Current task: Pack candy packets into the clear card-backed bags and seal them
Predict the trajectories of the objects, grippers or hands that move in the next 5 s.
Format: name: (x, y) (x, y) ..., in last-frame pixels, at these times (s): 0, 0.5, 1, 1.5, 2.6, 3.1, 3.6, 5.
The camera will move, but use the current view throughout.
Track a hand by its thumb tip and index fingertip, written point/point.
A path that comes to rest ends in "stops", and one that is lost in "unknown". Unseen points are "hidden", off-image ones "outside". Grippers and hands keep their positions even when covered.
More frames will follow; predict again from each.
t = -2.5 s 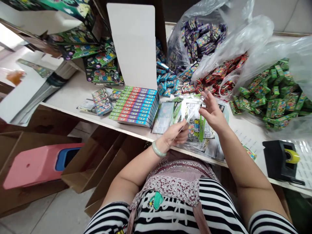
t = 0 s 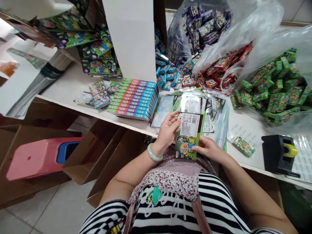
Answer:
clear card-backed candy sleeve: (189, 135) (190, 149) (192, 148) (188, 150) (192, 146) (192, 146) (196, 149) hidden
left hand: (181, 120)/(179, 111) (182, 128)/(182, 127) (189, 127)/(187, 126) (186, 131)/(184, 133) (188, 126)/(187, 124) (187, 126)/(186, 124) (196, 129)/(193, 129) unknown
right hand: (193, 145)/(193, 138) (203, 134)/(201, 132) (203, 131)/(205, 131) (198, 135)/(200, 134) (256, 135)/(253, 134) (258, 136)/(254, 135) (220, 128)/(222, 131) (273, 102)/(288, 95)

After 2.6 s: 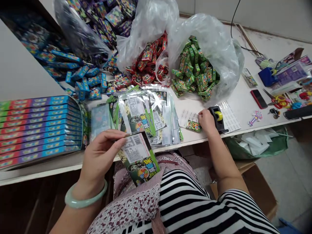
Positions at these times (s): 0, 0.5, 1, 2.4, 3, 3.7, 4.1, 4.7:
clear card-backed candy sleeve: (139, 158) (139, 159) (139, 162) hidden (123, 123) (116, 135) (133, 131) (122, 126)
green candy packet: hidden hidden hidden hidden (179, 92) (141, 125) (160, 117) (147, 118)
left hand: (125, 139)/(123, 138) (125, 139)/(122, 139) (131, 140)/(130, 141) unknown
right hand: (199, 115)/(198, 114) (200, 115)/(198, 115) (152, 129)/(157, 131) (200, 85)/(206, 77) (179, 93)/(180, 91) (144, 138)/(135, 113) (161, 126)/(157, 105) (150, 126)/(139, 104)

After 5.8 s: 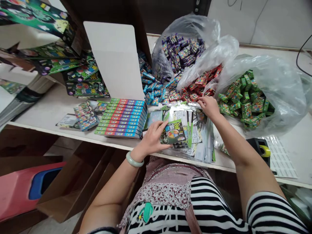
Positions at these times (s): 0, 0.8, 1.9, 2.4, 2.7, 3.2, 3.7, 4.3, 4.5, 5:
clear card-backed candy sleeve: (170, 133) (169, 127) (176, 132) (171, 129) (163, 129) (159, 128) (167, 128) (172, 133) (173, 135) (169, 130)
red candy packet: (200, 102) (201, 115) (191, 131) hidden hidden hidden hidden hidden hidden hidden
purple candy packet: hidden hidden hidden hidden hidden (172, 92) (197, 122) (191, 132) (191, 134) hidden
left hand: (172, 144)/(169, 120) (172, 139)/(168, 115) (177, 147)/(176, 121) (175, 143)/(169, 117) (169, 144)/(160, 116) (164, 141)/(155, 115) (170, 141)/(165, 117) (173, 145)/(173, 121) (174, 147)/(173, 122) (174, 143)/(168, 118)
right hand: (197, 102)/(197, 101) (200, 118)/(200, 113) (188, 145)/(184, 122) (180, 107)/(177, 104) (165, 102)/(167, 96) (176, 94)/(174, 92) (196, 128)/(197, 117) (193, 140)/(187, 127) (191, 142)/(184, 126) (180, 120)/(175, 116)

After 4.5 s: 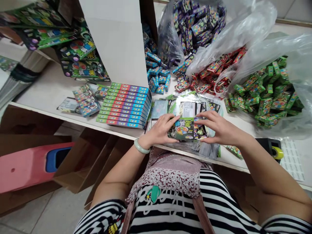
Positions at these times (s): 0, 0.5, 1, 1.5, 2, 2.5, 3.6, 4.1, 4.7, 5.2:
clear card-backed candy sleeve: (179, 129) (176, 123) (166, 123) (170, 124) (176, 125) (183, 128) (193, 139) (188, 143) (183, 148) (184, 149)
blue candy packet: hidden hidden hidden (200, 105) (212, 119) (212, 122) (201, 126) (192, 129) (188, 133) (187, 135)
left hand: (179, 141)/(180, 115) (179, 138)/(174, 110) (170, 138)/(163, 109) (173, 137)/(168, 111) (179, 137)/(176, 113) (183, 142)/(183, 115) (190, 136)/(186, 120) (182, 139)/(182, 125) (188, 133)/(185, 132) (185, 131)/(181, 132)
right hand: (199, 138)/(192, 121) (189, 115)/(184, 109) unknown

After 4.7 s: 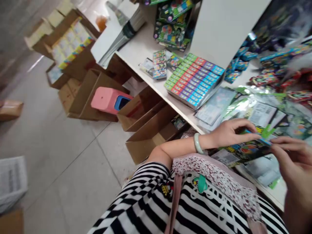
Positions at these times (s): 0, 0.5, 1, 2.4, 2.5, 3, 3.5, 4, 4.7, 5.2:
clear card-backed candy sleeve: (240, 150) (249, 152) (248, 154) (255, 153) (254, 153) (251, 151) (251, 151) (254, 154) (247, 151) (250, 118)
left hand: (260, 138)/(255, 135) (265, 134)/(255, 133) (247, 143)/(252, 141) (255, 134)/(261, 135) (255, 134)/(260, 134) (254, 133)/(256, 133) (255, 133)/(255, 131) (266, 137)/(260, 137) (261, 144)/(257, 132) (243, 157)/(252, 166)
right hand: (269, 146)/(275, 145) (274, 142)/(271, 143) (266, 152)/(264, 148) outside outside outside outside (271, 137)/(274, 140) (259, 134)/(258, 134) unknown

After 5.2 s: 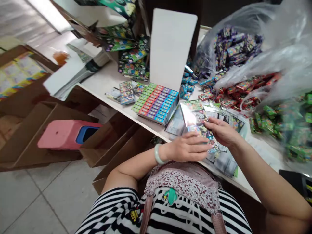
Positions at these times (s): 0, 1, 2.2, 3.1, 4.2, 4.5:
clear card-backed candy sleeve: (197, 125) (145, 81) (155, 101) hidden hidden hidden
candy display box with white-lined lid: (157, 103) (157, 103) (157, 103) (157, 104) (150, 110) (150, 107)
left hand: (200, 156)/(206, 161) (153, 101)/(155, 102) unknown

